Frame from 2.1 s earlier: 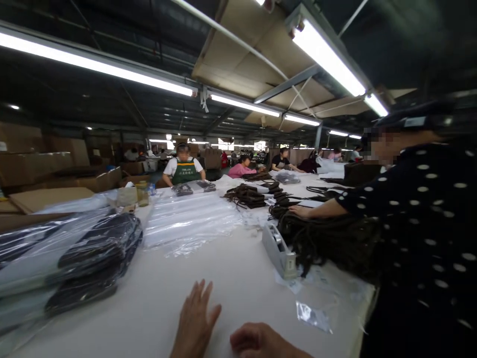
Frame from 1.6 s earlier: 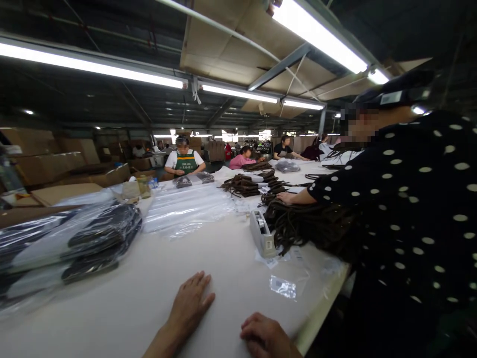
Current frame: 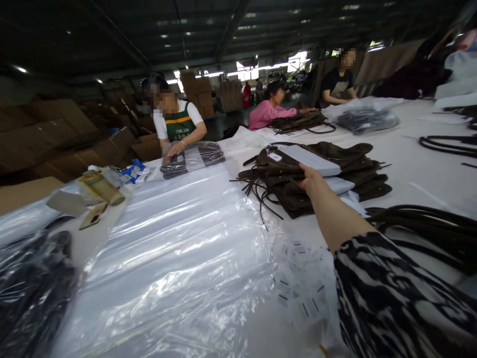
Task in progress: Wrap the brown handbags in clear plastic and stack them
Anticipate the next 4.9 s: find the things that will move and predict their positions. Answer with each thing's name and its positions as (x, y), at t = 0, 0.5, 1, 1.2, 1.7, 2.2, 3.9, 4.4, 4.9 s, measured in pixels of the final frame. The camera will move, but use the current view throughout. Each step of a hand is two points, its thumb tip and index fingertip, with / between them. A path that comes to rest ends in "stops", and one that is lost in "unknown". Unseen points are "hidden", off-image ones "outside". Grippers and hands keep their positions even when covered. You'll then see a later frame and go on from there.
brown handbag with white paper band: (312, 161) (336, 132) hidden hidden hidden hidden hidden hidden hidden
right hand: (299, 164)/(297, 166) (303, 127)/(309, 122) unknown

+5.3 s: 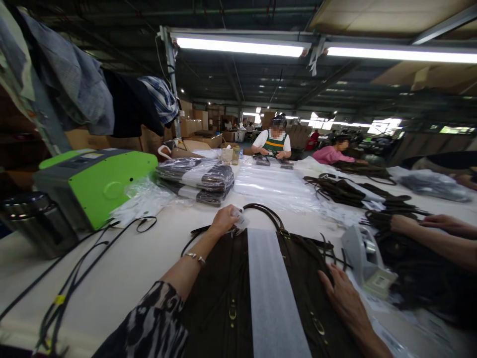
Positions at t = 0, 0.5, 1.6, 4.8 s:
brown handbag with white paper band: (270, 288) (270, 288) (275, 298) (278, 232)
left hand: (237, 220)/(238, 215) (221, 271)/(226, 262) (183, 349)/(178, 348) (297, 222)/(296, 226)
right hand: (323, 272)/(326, 266) (324, 273)/(325, 267) (307, 243)/(309, 231) (310, 261)/(310, 250)

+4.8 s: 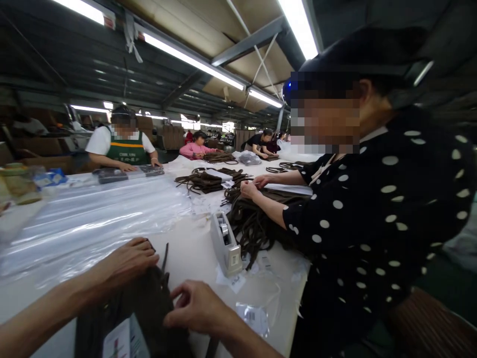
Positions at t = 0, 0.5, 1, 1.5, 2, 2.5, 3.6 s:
brown handbag with white paper band: (112, 313) (101, 323) (99, 316) outside outside outside outside
left hand: (149, 263)/(148, 271) (135, 257)/(143, 257) (142, 246)/(146, 239) (141, 251)/(136, 260) (143, 243)/(140, 253) (140, 254)/(136, 257) (168, 246)/(162, 248)
right hand: (163, 328)/(171, 295) (138, 306)/(142, 300) (125, 287)/(131, 278) (133, 280)/(131, 276) (143, 297)/(154, 279) (123, 285)/(124, 280) (176, 334)/(176, 332)

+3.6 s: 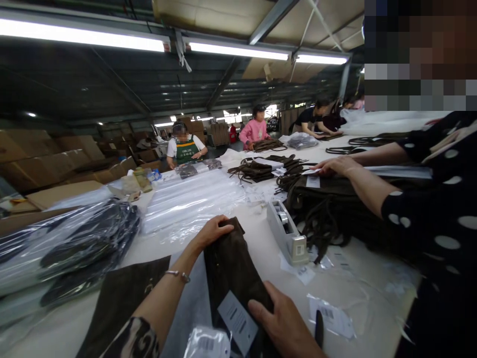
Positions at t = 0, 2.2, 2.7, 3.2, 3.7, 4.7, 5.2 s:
brown handbag with white paper band: (186, 298) (202, 318) (176, 356) (191, 347) outside (160, 334) (164, 332)
left hand: (232, 225)/(228, 226) (238, 225)/(234, 235) (103, 320)/(95, 306) outside outside (88, 348)/(103, 333) (106, 286)/(108, 283)
right hand: (251, 299)/(250, 298) (256, 282)/(263, 270) unknown

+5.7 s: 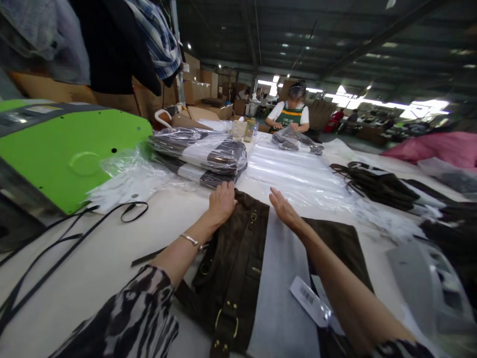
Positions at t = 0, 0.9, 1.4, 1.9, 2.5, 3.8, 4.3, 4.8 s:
brown handbag with white paper band: (282, 278) (274, 292) (278, 287) (287, 291) stops
left hand: (241, 197)/(238, 187) (240, 205)/(234, 196) (232, 227)/(228, 210) (230, 230)/(225, 213) stops
right hand: (271, 193)/(270, 187) (309, 224)/(311, 217) (335, 246)/(341, 232) (400, 292)/(388, 270) (328, 311)/(330, 321) (319, 263)/(317, 260) (293, 250)/(295, 261) (295, 243)/(294, 247)

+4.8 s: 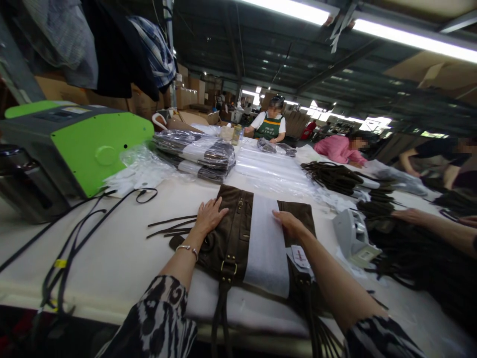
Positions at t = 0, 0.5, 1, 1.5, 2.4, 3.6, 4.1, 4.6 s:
brown handbag with white paper band: (267, 242) (262, 243) (264, 233) (264, 233) (262, 235) (260, 240) (262, 237) (256, 239)
left hand: (225, 210)/(220, 199) (244, 195)/(240, 186) (219, 192)/(221, 184) (196, 219)/(199, 223) (227, 212)/(227, 201) (206, 228)/(202, 224) (218, 197)/(219, 202) (217, 204)/(215, 201)
right hand: (271, 213)/(270, 216) (290, 187)/(291, 185) unknown

